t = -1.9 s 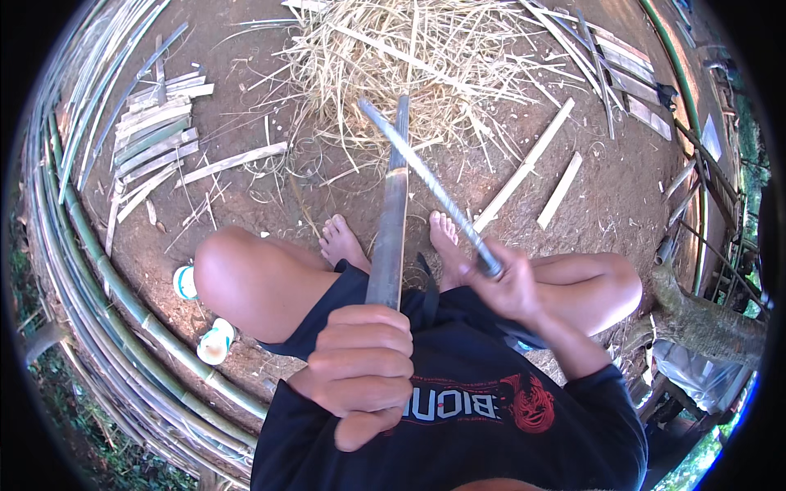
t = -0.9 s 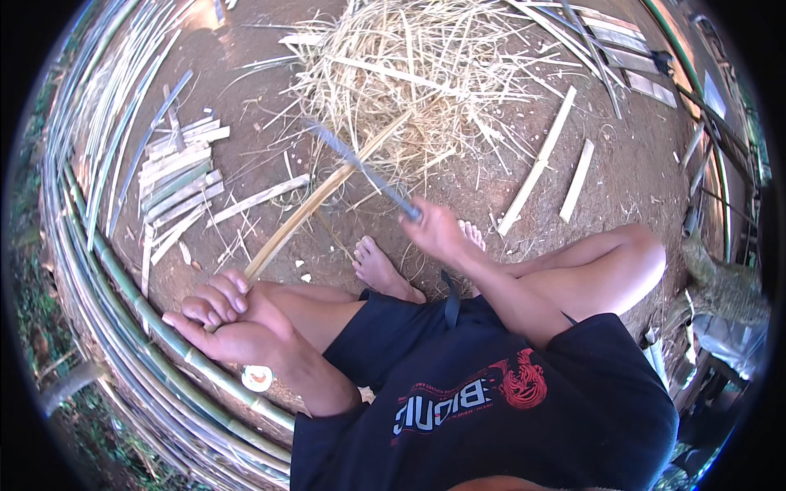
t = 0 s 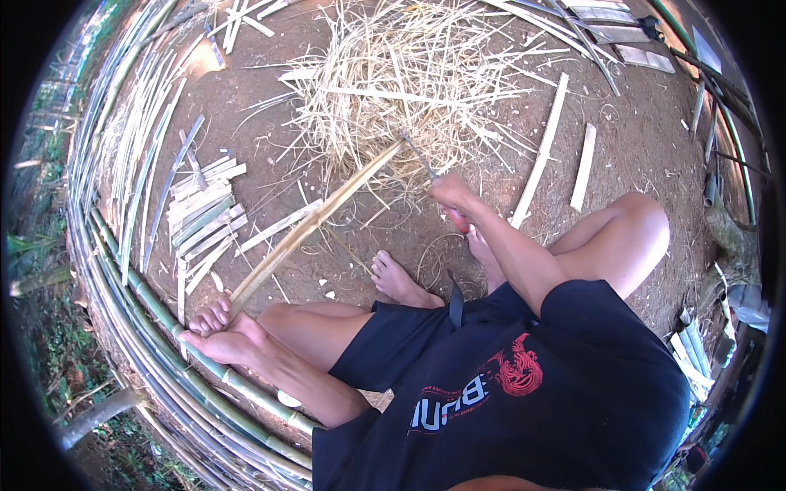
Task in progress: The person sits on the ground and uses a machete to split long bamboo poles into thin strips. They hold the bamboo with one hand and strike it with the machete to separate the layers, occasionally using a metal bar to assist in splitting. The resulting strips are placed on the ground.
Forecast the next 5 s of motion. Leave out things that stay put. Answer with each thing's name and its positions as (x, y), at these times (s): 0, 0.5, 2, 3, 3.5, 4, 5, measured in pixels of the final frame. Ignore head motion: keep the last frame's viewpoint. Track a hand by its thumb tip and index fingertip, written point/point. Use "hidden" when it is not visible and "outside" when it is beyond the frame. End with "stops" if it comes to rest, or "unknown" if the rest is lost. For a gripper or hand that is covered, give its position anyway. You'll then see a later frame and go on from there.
flat bamboo strip: (316, 217) (305, 225) (290, 230) (297, 221) (295, 217) (295, 223) (286, 230)
machete with red handle: (429, 169) (357, 228) (347, 253) (426, 165) (386, 191) (413, 174) (362, 218)
left hand: (178, 338)/(204, 332) (173, 327)/(203, 330) (190, 323)/(198, 327) (186, 319)/(197, 324) (184, 328)/(198, 312) (186, 324)/(199, 308) (196, 320)/(204, 310)
right hand: (430, 193)/(436, 194) (403, 255)/(406, 245) (399, 267)/(399, 258) (448, 188)/(449, 189) (420, 220)/(423, 218) (442, 195)/(444, 194) (419, 221)/(420, 220)

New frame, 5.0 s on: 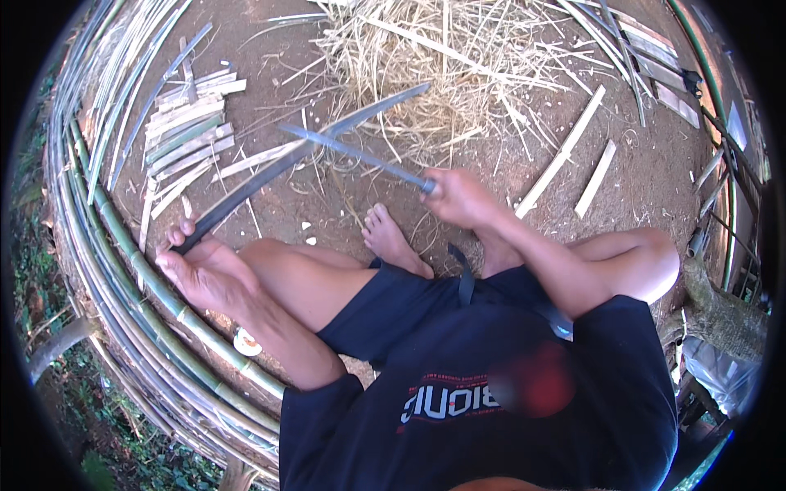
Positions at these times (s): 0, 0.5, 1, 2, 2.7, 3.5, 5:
flat bamboo strip: (295, 156) (301, 145) (299, 153) (307, 144) (315, 158) (316, 149) (324, 145)
machete with red handle: (375, 162) (461, 127) (382, 168) (439, 121) (431, 138) (448, 121) (410, 139)
left hand: (159, 259)/(171, 246) (149, 262)/(164, 244) (156, 266)/(175, 260) (152, 259)/(170, 256) (155, 263)/(189, 274) (150, 258)/(181, 267) (150, 260)/(195, 284)
right hand: (438, 181)/(437, 181) (469, 150)/(470, 151) (431, 207)/(438, 203) (467, 154)/(470, 155) (453, 176)/(453, 174) (472, 156)/(473, 157) (445, 180)/(447, 178)

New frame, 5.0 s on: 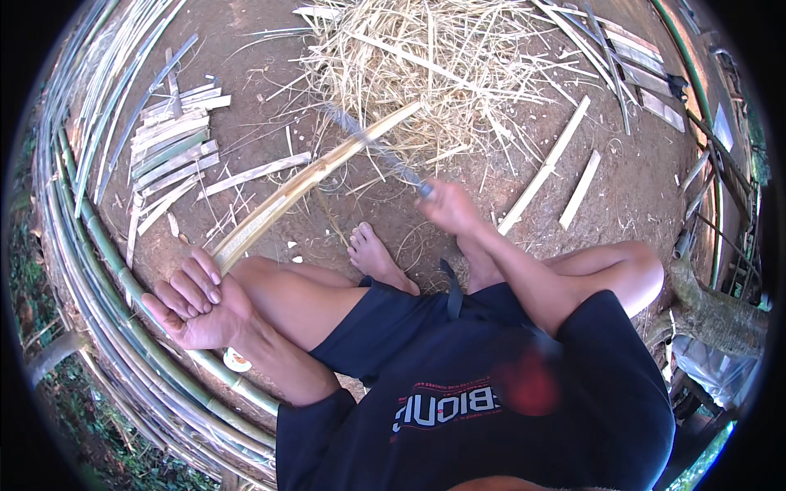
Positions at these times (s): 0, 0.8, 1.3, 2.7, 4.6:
flat bamboo strip: (307, 178) (285, 204) (283, 213) (228, 174) (232, 217)
machete with red handle: (393, 162) (436, 171) (428, 157) (446, 181) (420, 158)
left hand: (142, 298)/(188, 321) (144, 302)/(184, 322) (151, 314)/(172, 328) unknown
right hand: (428, 200)/(430, 198) (434, 198)/(441, 201) (437, 186)/(440, 187) (365, 240)/(367, 231) (408, 192)/(413, 196)

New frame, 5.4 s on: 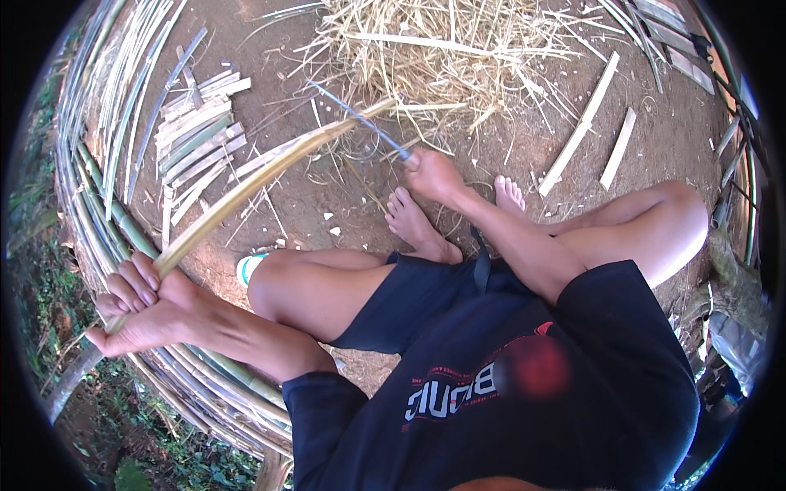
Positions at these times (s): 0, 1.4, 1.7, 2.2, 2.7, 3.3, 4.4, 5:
machete with red handle: (375, 129) (385, 132) (392, 131) (425, 119) (351, 165) (356, 151) (422, 125) (347, 165)
left hand: (86, 336)/(124, 316) (85, 317)/(114, 298) (85, 314)/(114, 296) (90, 310)/(114, 287) (100, 331)/(128, 316) (102, 335)/(130, 318) (96, 335)/(126, 317) (107, 354)/(140, 332)
right hand: (405, 173)/(409, 171) (431, 157)/(434, 158) (441, 160)/(444, 160) (455, 152)/(457, 151) (415, 186)/(416, 179) (414, 175)/(416, 174) (442, 161)/(445, 159) (405, 187)/(409, 184)

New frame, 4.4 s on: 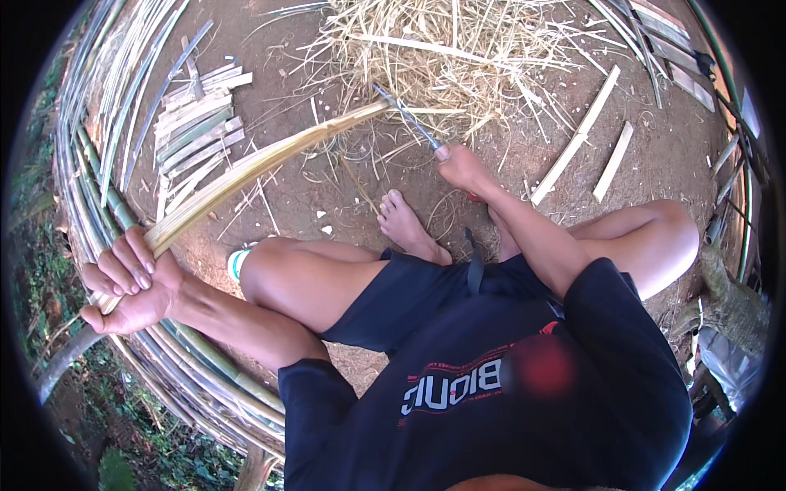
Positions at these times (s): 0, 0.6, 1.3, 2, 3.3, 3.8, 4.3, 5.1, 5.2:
flat bamboo strip: (246, 171) (250, 183) (255, 178) (259, 178) (272, 195) (270, 180) (270, 176) (270, 180) (273, 187)
machete with red handle: (420, 128) (343, 163) (362, 139) (370, 141) (362, 162) (413, 127) (432, 124) (390, 139) (355, 169)
left hand: (84, 316)/(115, 301) (94, 336)/(128, 316) (93, 344)/(127, 320) (90, 348)/(124, 323) (136, 398)/(161, 354) (118, 369)/(143, 335) (113, 361)/(141, 331) (131, 378)/(150, 339) (129, 380)/(151, 341)
right hand: (438, 165)/(440, 163) (399, 188)/(403, 185) (412, 170)/(416, 173) (428, 158)/(433, 163) (428, 189)/(433, 188) (445, 160)/(447, 161) (455, 163)/(456, 162) (428, 189)/(433, 187) (417, 201)/(423, 197)

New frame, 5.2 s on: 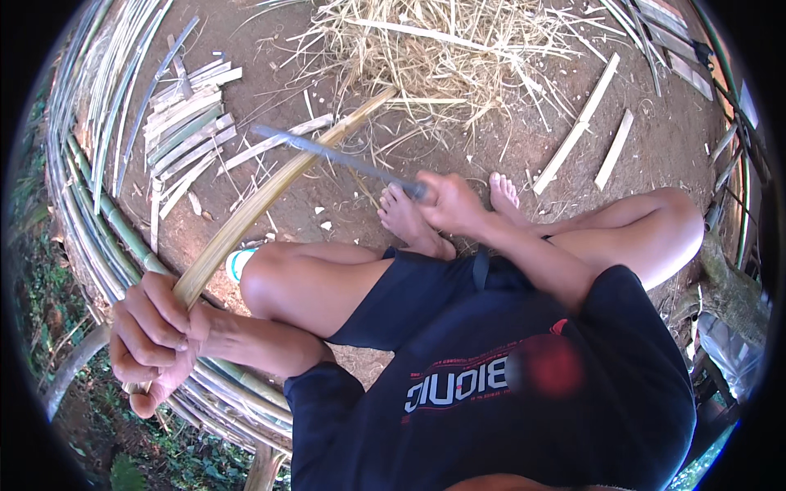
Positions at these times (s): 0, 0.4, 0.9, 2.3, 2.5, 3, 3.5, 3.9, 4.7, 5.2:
flat bamboo strip: (270, 193) (269, 188) (273, 189) (212, 201) (171, 197) (385, 99) (310, 84) (110, 34) (214, 34) (156, 46)
machete with red handle: (354, 164) (388, 132) (376, 142) (450, 120) (450, 120) (450, 120) (450, 120) (441, 113) (443, 172) (237, 63)
right hand: (419, 195)/(425, 191) (433, 177)/(440, 176) (434, 164)/(437, 167) (399, 140)/(398, 99) (373, 164)/(382, 148) (395, 152)/(388, 162) (399, 109)/(389, 106) (461, 138)/(468, 124) (441, 201)/(442, 203) (342, 219)/(366, 175)

